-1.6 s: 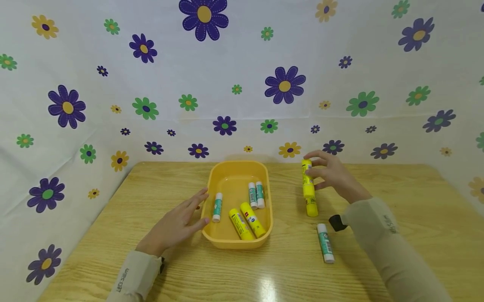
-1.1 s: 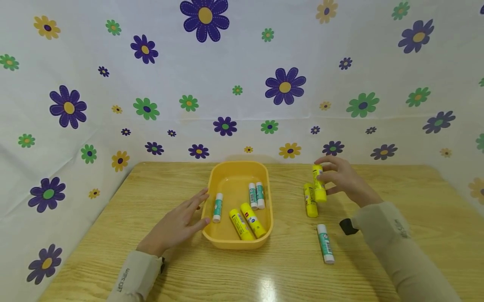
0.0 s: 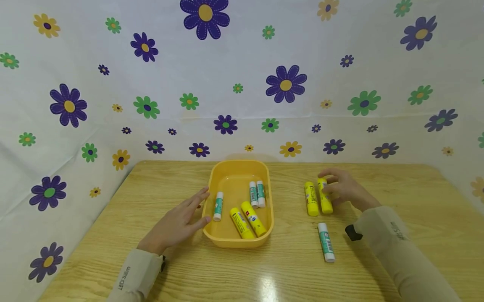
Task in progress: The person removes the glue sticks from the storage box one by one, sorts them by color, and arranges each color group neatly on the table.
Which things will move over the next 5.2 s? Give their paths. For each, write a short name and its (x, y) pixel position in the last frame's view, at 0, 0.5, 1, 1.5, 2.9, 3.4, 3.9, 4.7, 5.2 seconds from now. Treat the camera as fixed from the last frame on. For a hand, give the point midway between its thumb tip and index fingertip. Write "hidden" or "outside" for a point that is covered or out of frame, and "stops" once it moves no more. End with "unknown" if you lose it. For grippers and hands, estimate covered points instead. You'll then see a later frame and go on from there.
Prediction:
yellow glue stick: (241, 223) (241, 223) (241, 223) (241, 223) (241, 223) (241, 223) (241, 223) (241, 223) (229, 227)
right hand: (319, 183) (319, 186) (317, 188) (318, 185) (285, 167) (262, 177) (249, 189) (236, 206) (229, 218)

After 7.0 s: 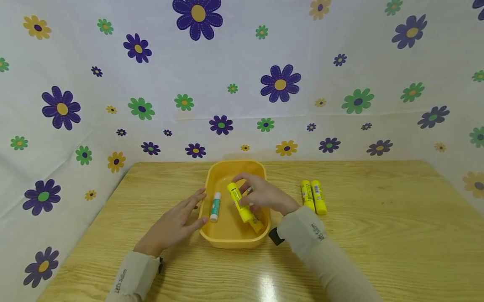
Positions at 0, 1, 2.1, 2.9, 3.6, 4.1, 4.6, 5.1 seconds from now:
yellow glue stick: (240, 202) (256, 192) (291, 184) (316, 184) (333, 188) (332, 194) (329, 198) (325, 195)
right hand: (237, 192) (254, 181) (289, 173) (314, 173) (330, 178) (329, 184) (327, 188) (334, 177)

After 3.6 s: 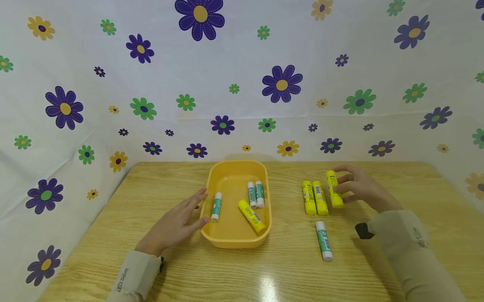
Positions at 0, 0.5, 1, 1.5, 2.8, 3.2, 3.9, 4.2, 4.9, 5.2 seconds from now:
yellow glue stick: (334, 189) (333, 195) (330, 198) (326, 196) stops
right hand: (332, 179) (331, 185) (328, 188) (336, 178) (293, 161) (277, 166) (256, 175) (251, 181) (244, 191) (243, 194)

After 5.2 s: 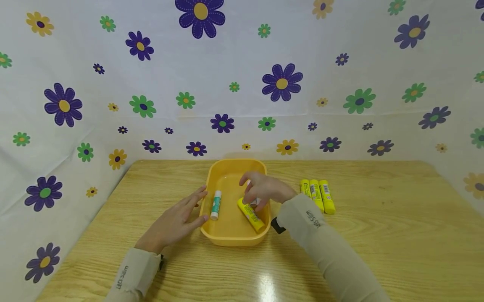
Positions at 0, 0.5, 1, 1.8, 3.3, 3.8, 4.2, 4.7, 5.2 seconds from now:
yellow glue stick: (250, 215) (249, 216) (242, 219) (240, 214) (270, 187) (290, 181) (306, 180) (326, 182) (335, 186)
right hand: (243, 193) (240, 198) (237, 210) (235, 204) (267, 175) (286, 170) (303, 168) (322, 169) (332, 174)

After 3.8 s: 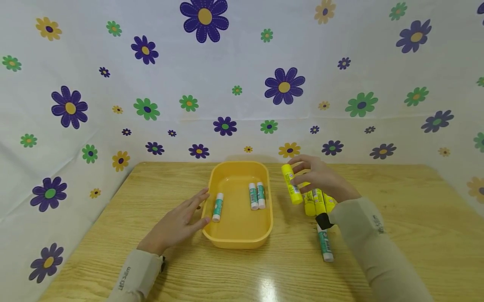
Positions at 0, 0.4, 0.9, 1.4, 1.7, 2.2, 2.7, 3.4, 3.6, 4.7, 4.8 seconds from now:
yellow glue stick: (292, 184) (308, 182) (328, 185) (337, 188) (339, 191) (340, 197) stops
right hand: (288, 173) (305, 171) (324, 172) (334, 176) (337, 180) (338, 187) (336, 189) (336, 162) (326, 157) (267, 158) (261, 160)

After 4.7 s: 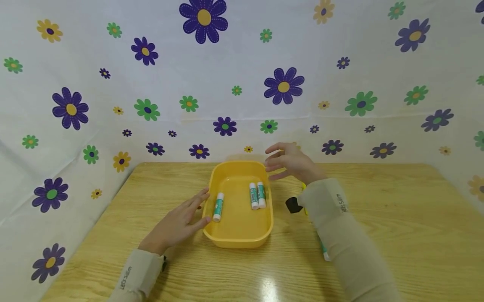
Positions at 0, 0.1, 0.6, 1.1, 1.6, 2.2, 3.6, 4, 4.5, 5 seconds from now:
white and green glue stick: (219, 206) (219, 206) (219, 206) (219, 206) (219, 206) (219, 207) (223, 189) (231, 183) (244, 175) (259, 172)
right hand: (266, 158) (261, 160) (244, 166) (231, 175) (226, 185) (224, 191) (222, 181) (230, 175) (242, 168) (257, 166)

